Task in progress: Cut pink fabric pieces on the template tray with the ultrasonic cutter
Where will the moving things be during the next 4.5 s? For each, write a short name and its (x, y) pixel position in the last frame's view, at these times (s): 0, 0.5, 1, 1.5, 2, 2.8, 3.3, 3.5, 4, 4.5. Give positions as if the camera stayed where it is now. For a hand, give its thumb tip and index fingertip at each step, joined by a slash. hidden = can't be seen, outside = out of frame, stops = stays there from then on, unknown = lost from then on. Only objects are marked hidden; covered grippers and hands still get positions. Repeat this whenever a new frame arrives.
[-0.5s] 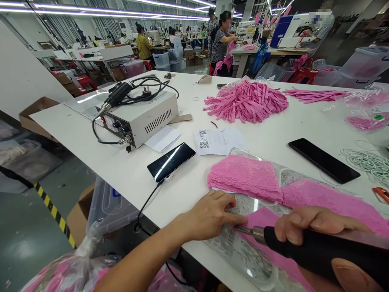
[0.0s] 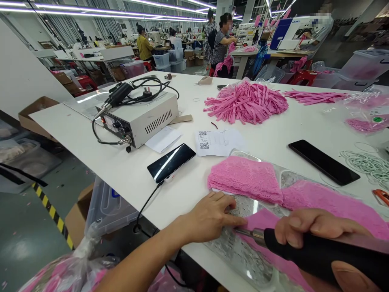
black handheld ultrasonic cutter: (328, 255) (334, 256) (339, 241) (336, 241) (344, 242) hidden hidden hidden hidden hidden
left hand: (223, 218)/(244, 225) (219, 214)/(240, 221) (214, 217)/(237, 227) (213, 217)/(236, 228) (217, 214)/(239, 227) (303, 249)/(299, 249) (338, 276)/(339, 266) (327, 271)/(337, 264) (333, 273)/(335, 262) (330, 274)/(337, 263)
right hand: (333, 255)/(320, 241) (339, 246)/(332, 240) (343, 233)/(330, 226) (335, 236)/(320, 226) (326, 233)/(322, 226) unknown

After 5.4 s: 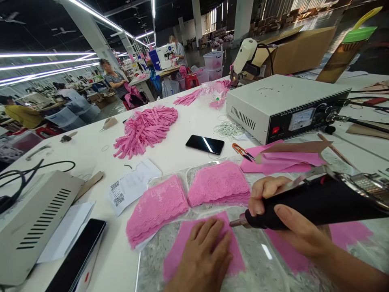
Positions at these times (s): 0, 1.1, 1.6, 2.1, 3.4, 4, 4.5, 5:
black handheld ultrasonic cutter: (305, 205) (314, 211) (324, 220) (310, 219) (244, 211) (238, 210) (233, 213) (234, 211)
left hand: (228, 251)/(232, 236) (227, 250)/(234, 240) (233, 257)/(234, 240) (199, 260)/(206, 246) (182, 269)/(190, 250) (205, 265)/(202, 243) stops
right hand: (273, 202)/(271, 198) (280, 213)/(273, 208) (299, 225)/(285, 217) (291, 212)/(283, 207) (222, 205)/(226, 199) (216, 207)/(222, 200) (210, 205)/(212, 201) (211, 204)/(213, 200)

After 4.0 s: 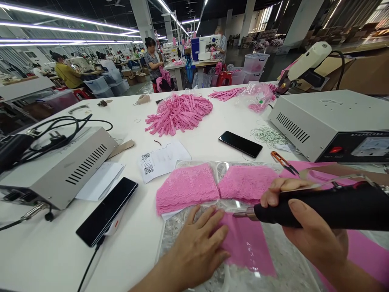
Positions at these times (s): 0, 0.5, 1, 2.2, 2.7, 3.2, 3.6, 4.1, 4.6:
black handheld ultrasonic cutter: (319, 208) (313, 209) (313, 208) (279, 203) (272, 202) (266, 211) (264, 210) (255, 221) (253, 221)
left hand: (230, 251)/(228, 231) (232, 256)/(231, 230) (231, 253)/(229, 229) (205, 278)/(202, 244) (205, 281)/(201, 246) (202, 280)/(200, 251) (200, 277)/(199, 250) (196, 278)/(198, 256) (193, 276)/(197, 256)
right hand: (285, 198)/(288, 195) (278, 195)/(276, 192) (278, 194)/(277, 191) (248, 192)/(250, 189) (242, 192)/(246, 191) (240, 200)/(241, 197) (234, 201)/(240, 204) (228, 213)/(234, 208) (225, 212)/(231, 211)

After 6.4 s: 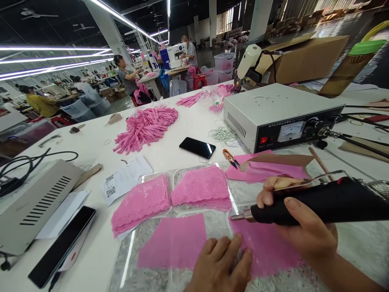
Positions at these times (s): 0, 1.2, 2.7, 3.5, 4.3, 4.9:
black handheld ultrasonic cutter: (313, 204) (310, 204) (310, 206) (319, 214) (335, 229) (376, 213)
left hand: (248, 264)/(249, 251) (244, 260)/(250, 248) (246, 263)/(251, 253) (259, 290)/(261, 275) outside/(259, 285) (247, 276)/(250, 262)
right hand: (284, 197)/(280, 192) (281, 195)/(277, 190) (275, 197)/(275, 196) (294, 211)/(288, 207) (314, 226)/(302, 223) (360, 204)/(343, 202)

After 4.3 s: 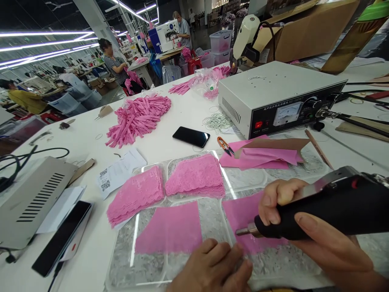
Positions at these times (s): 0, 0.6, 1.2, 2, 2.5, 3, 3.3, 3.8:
black handheld ultrasonic cutter: (322, 213) (366, 194) (346, 191) outside outside outside outside outside
left hand: (249, 277)/(248, 263) (236, 257)/(240, 244) (229, 229)/(234, 215) (230, 228)/(234, 213) (228, 227)/(231, 213) (231, 228)/(234, 214) (232, 229)/(234, 214) (240, 235)/(246, 224)
right hand: (301, 211)/(289, 208) (351, 185)/(333, 184) (313, 182)/(308, 178) (355, 175)/(352, 174) (354, 173)/(350, 171) (388, 170)/(380, 171) (374, 169)/(369, 169) outside

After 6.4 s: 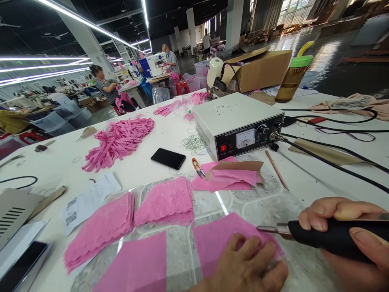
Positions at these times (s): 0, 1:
left hand: outside/(280, 264) (297, 287)/(277, 261)

